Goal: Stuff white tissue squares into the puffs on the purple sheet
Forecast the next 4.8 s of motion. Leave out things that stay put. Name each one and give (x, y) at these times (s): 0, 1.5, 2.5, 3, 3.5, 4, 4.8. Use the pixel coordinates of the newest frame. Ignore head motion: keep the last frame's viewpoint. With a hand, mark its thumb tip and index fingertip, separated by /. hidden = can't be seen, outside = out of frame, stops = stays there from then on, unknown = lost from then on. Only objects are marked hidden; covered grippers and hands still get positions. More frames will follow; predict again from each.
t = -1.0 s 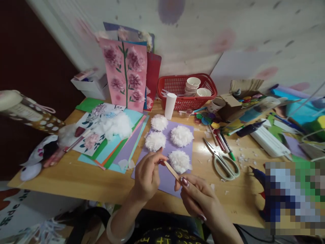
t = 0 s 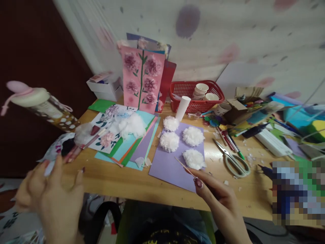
pointed wooden stick: (194, 176) (202, 176) (204, 189) (202, 195) (200, 194) (200, 188) (204, 179)
left hand: (89, 168)/(83, 160) (189, 159)/(191, 161) (183, 178)/(187, 181) (184, 190)/(187, 193) (183, 187)/(185, 192) (182, 185)/(182, 187) (135, 163)/(138, 182)
right hand: (193, 182)/(185, 172) (199, 181)/(192, 174) (206, 191)/(193, 189) (205, 197)/(193, 199) (204, 197)/(194, 201) (203, 192)/(191, 188) (209, 180)/(211, 199)

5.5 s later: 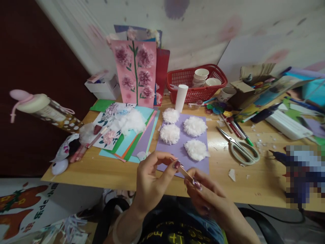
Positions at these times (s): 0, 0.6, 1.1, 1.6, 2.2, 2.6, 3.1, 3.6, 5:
pointed wooden stick: (192, 180) (213, 178) (214, 174) (216, 170) (210, 173) (207, 172) (207, 173) (213, 177) (221, 170)
white tissue square: hidden hidden hidden (137, 142) (179, 165) (179, 162) (178, 161) (182, 167) (194, 155)
left hand: (176, 162)/(175, 161) (133, 140)/(139, 150) (121, 131)/(121, 131) (134, 141)/(129, 141) (179, 162)/(175, 151) (181, 160)/(178, 150) (179, 158)/(175, 150) (184, 164)/(175, 151) (189, 153)/(193, 145)
right hand: (196, 181)/(189, 187) (216, 170)/(211, 194) unknown

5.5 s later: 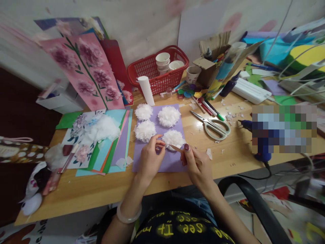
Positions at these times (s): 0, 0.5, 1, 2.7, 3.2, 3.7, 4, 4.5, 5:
pointed wooden stick: (184, 152) (174, 148) (186, 156) (216, 180) (197, 170) (185, 163) (179, 160) (181, 163) (184, 160)
white tissue square: (169, 147) (163, 148) (163, 151) hidden hidden hidden hidden hidden hidden
white tissue square: hidden hidden hidden hidden hidden (116, 149) (145, 157) (150, 158) (150, 160)
left hand: (161, 148)/(162, 138) (155, 160)/(158, 149) (140, 166)/(140, 156) (91, 170)/(103, 180) (82, 156)/(78, 149) (112, 150)/(113, 151) (144, 157)/(143, 156) (149, 153)/(154, 157) (153, 160)/(154, 157)
right hand: (186, 147)/(183, 163) (172, 138)/(174, 156) (191, 145)/(188, 167) (228, 184)/(213, 188) unknown

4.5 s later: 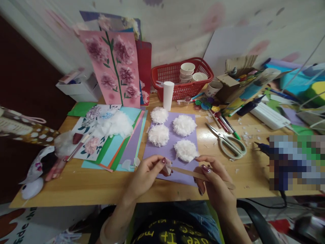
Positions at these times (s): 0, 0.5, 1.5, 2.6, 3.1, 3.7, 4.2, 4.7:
pointed wooden stick: (202, 177) (206, 174) (209, 178) (221, 179) (218, 175) (206, 169) (202, 166) (199, 161)
white tissue square: (168, 165) (167, 167) (168, 169) (180, 161) (185, 155) (184, 155) (188, 154) (185, 155)
left hand: (169, 159)/(170, 164) (173, 167)/(170, 164) (171, 167)/(171, 166) (186, 162)/(179, 160) (180, 155)/(183, 151) (179, 151)/(184, 150) (176, 151)/(181, 149) (165, 162)/(170, 153)
right hand: (202, 165)/(195, 161) (210, 163)/(204, 161) (213, 166)/(207, 164) (225, 171)/(219, 166) (220, 168)/(214, 162) (208, 166)/(203, 158) (205, 164)/(200, 154) (203, 157)/(199, 148)

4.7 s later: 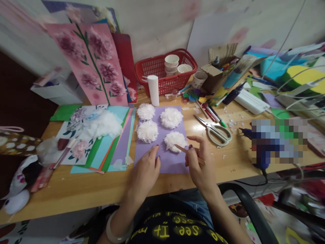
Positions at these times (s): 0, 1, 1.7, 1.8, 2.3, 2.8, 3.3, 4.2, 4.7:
pointed wooden stick: (187, 152) (208, 163) (207, 166) (198, 167) (201, 169) (200, 167) (198, 169) (200, 167) (216, 168)
white tissue square: hidden hidden (122, 133) (137, 143) (164, 155) (169, 154) (162, 155) (167, 159) (167, 156)
left hand: (156, 157)/(161, 147) (109, 134)/(114, 134) (119, 135)/(121, 133) (134, 147)/(135, 141) (161, 154)/(164, 156) (167, 155)/(172, 156) (166, 154)/(170, 155) (168, 157)/(173, 156) (169, 159)/(166, 156)
right hand: (190, 147)/(187, 139) (208, 156)/(212, 151) (206, 157)/(208, 153) (201, 157)/(200, 153) (205, 159)/(201, 156) (201, 156)/(197, 154) (202, 157)/(198, 155) (202, 157)/(198, 154) (216, 158)/(213, 155)

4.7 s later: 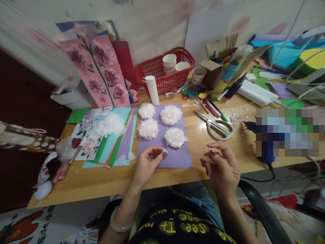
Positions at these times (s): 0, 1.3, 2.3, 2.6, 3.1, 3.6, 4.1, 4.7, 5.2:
pointed wooden stick: (211, 160) (182, 146) (209, 154) (211, 154) (177, 150) (174, 162) (177, 162) (184, 165) (185, 166)
white tissue square: (165, 151) (173, 141) hidden hidden hidden hidden hidden hidden hidden
white tissue square: hidden hidden hidden (89, 133) (127, 149) (153, 167) (155, 175) (161, 173) (160, 174)
left hand: (167, 154)/(165, 151) (162, 153)/(160, 140) (102, 140)/(108, 139) (85, 135)/(86, 130) (123, 144)/(121, 147) (155, 169)/(145, 167) (156, 173)/(149, 170) (160, 172)/(150, 170) (160, 173)/(150, 169)
right hand: (211, 150)/(208, 148) (182, 140)/(176, 132) (206, 143)/(213, 140) (210, 143)/(216, 141) (181, 159)/(169, 143) (152, 168)/(155, 169) (157, 172)/(159, 175) (164, 167)/(162, 172) (164, 167)/(162, 173)

